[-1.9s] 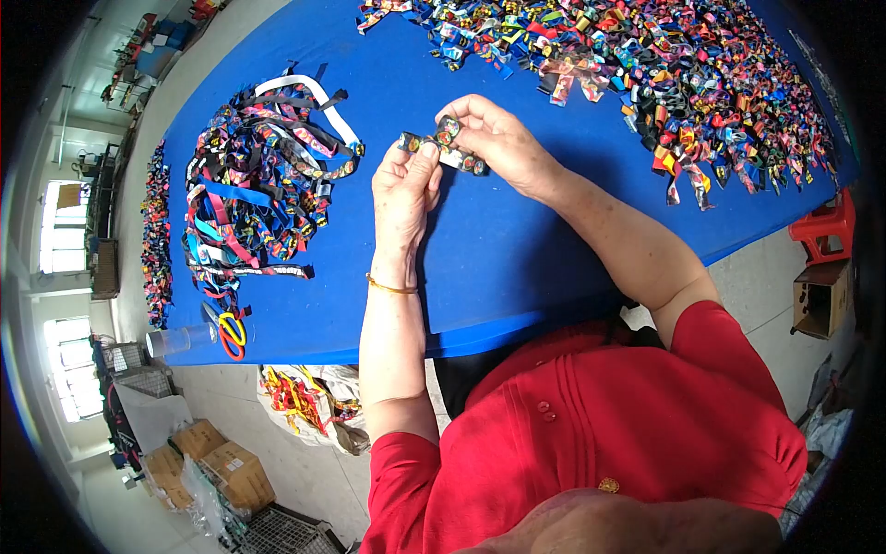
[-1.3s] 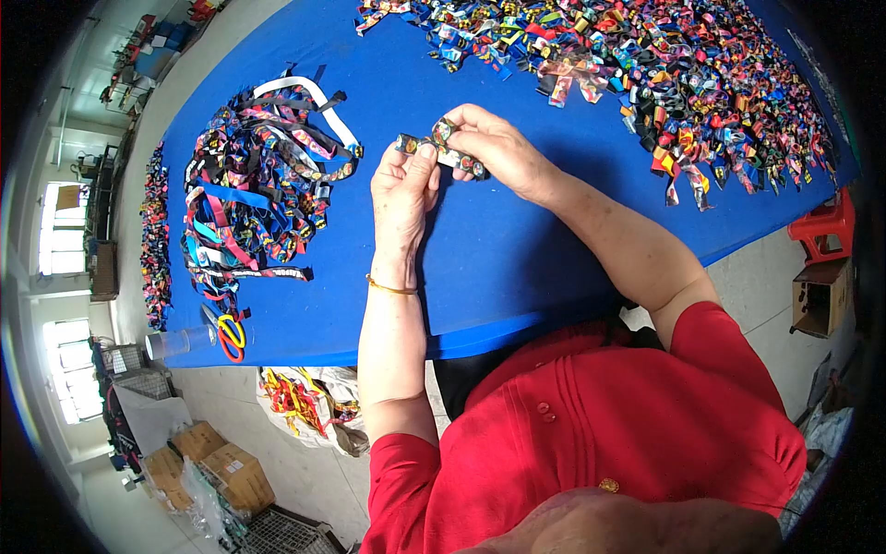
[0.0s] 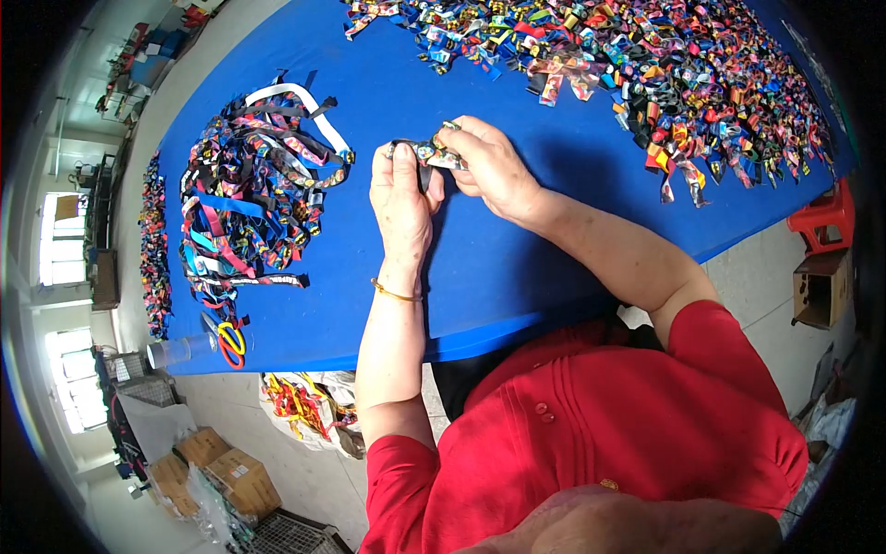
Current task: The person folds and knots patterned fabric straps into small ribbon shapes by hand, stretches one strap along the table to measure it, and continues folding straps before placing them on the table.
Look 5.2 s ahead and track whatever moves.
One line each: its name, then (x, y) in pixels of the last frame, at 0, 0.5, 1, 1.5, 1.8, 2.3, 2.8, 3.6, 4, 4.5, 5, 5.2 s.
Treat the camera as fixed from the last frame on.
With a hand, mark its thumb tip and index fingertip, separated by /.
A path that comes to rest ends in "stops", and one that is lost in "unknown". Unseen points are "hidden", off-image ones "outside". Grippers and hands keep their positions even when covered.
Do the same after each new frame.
left hand: (401, 144)/(416, 154) (397, 145)/(411, 159) (400, 161)/(404, 135) (399, 159)/(402, 140) (404, 160)/(399, 142) (408, 159)/(404, 151) (409, 153)/(418, 153) (394, 151)/(419, 152) (395, 149)/(418, 162) (396, 150)/(418, 165) (417, 154)/(425, 157) (422, 158)/(423, 156)
right hand: (444, 133)/(441, 143) (446, 146)/(423, 119) (443, 146)/(423, 133) (437, 142)/(417, 130) (434, 144)/(418, 125) (437, 140)/(430, 137) (443, 131)/(439, 128) (445, 128)/(442, 156) (446, 140)/(446, 154) (428, 151)/(433, 159) (433, 142)/(436, 151) (443, 123)/(434, 131)

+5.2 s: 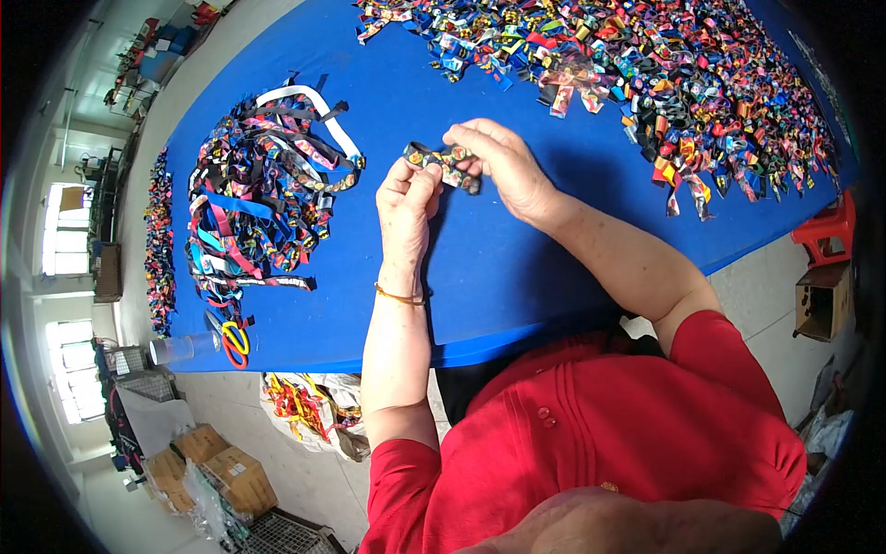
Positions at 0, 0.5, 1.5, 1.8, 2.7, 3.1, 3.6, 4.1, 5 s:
dark patterned ribbon bow: (443, 162) (451, 176) (459, 181) (459, 173) (439, 165) (444, 162) (445, 163) (449, 157) (450, 157)
left hand: (434, 167)/(435, 165) (448, 180)/(449, 166) (460, 181)/(456, 174) (456, 173)/(457, 177) (435, 163)/(432, 171) (443, 165)/(440, 172) (444, 171)/(447, 172) (454, 180)/(450, 166) (455, 192)/(451, 166)
right hand: (455, 133)/(446, 140) (446, 154)/(441, 161) (441, 160)/(442, 162) (446, 154)/(444, 159) (443, 158)/(444, 160) (451, 156)/(454, 158) (455, 154)/(461, 155) stops

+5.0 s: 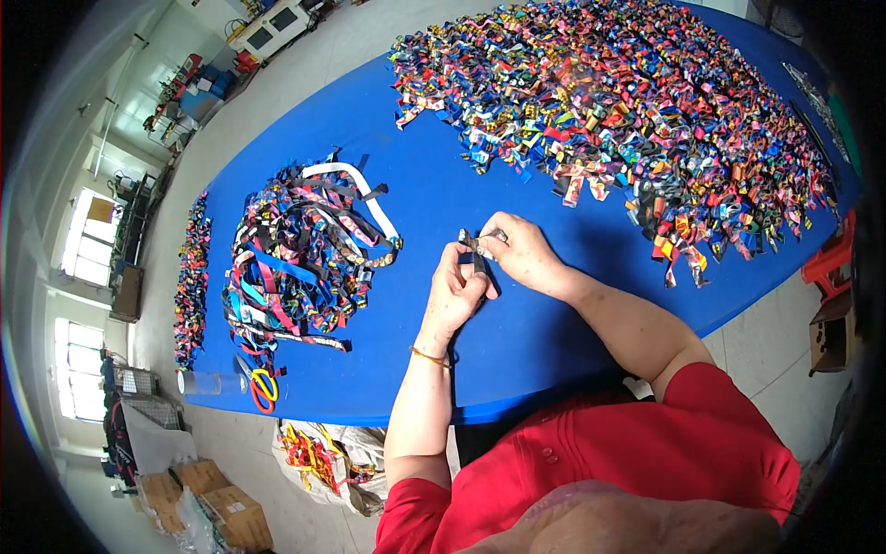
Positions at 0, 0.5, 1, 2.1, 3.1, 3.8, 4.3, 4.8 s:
dark patterned ribbon bow: (476, 245) (476, 246) (464, 248) (462, 246) (480, 221) (472, 223) (409, 160) (418, 107)
left hand: (480, 276)/(478, 253) (483, 267)/(476, 252) (472, 252)/(471, 254) (469, 250)/(467, 249) (458, 251)/(459, 250) (453, 250)/(437, 242) (453, 246)/(430, 239) (459, 248)/(440, 238)
right hand: (486, 240)/(489, 238) (485, 239)/(488, 236) (480, 244)/(484, 241) (480, 245)/(480, 240) (491, 225)/(498, 219) (486, 219)/(489, 211) (419, 155)/(422, 150) (427, 105)/(427, 101)

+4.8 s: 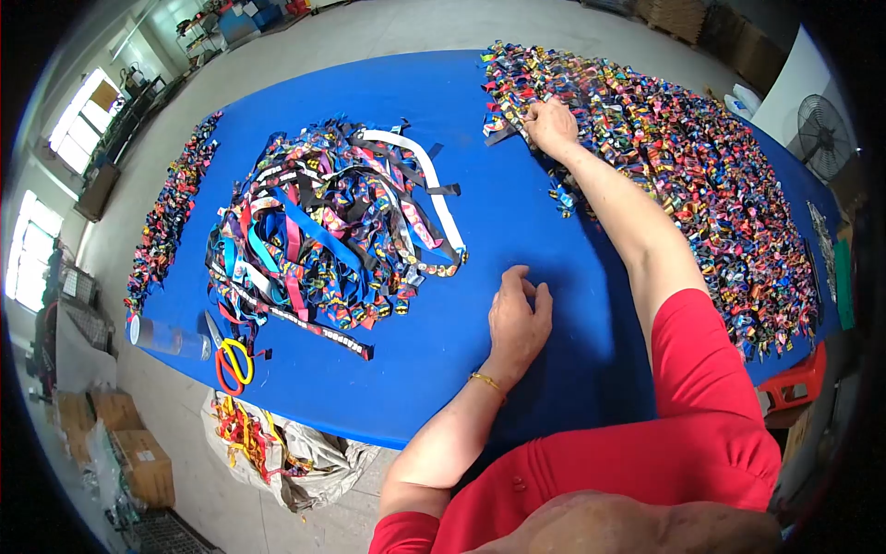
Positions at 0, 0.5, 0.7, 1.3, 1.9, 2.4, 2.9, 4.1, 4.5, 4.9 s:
left hand: (542, 288)/(524, 271) (542, 289)/(530, 272) (543, 291)/(532, 272) (541, 292)/(534, 273) (538, 293)/(531, 278) (534, 291)/(529, 282) (551, 293)/(545, 293) outside outside outside
right hand: (530, 124)/(530, 121) (534, 112)/(533, 111) (535, 114)/(534, 112) (526, 115)/(526, 107) (520, 389)/(506, 384) (493, 479)/(494, 473) (496, 482)/(498, 474) (479, 479)/(481, 472) stops

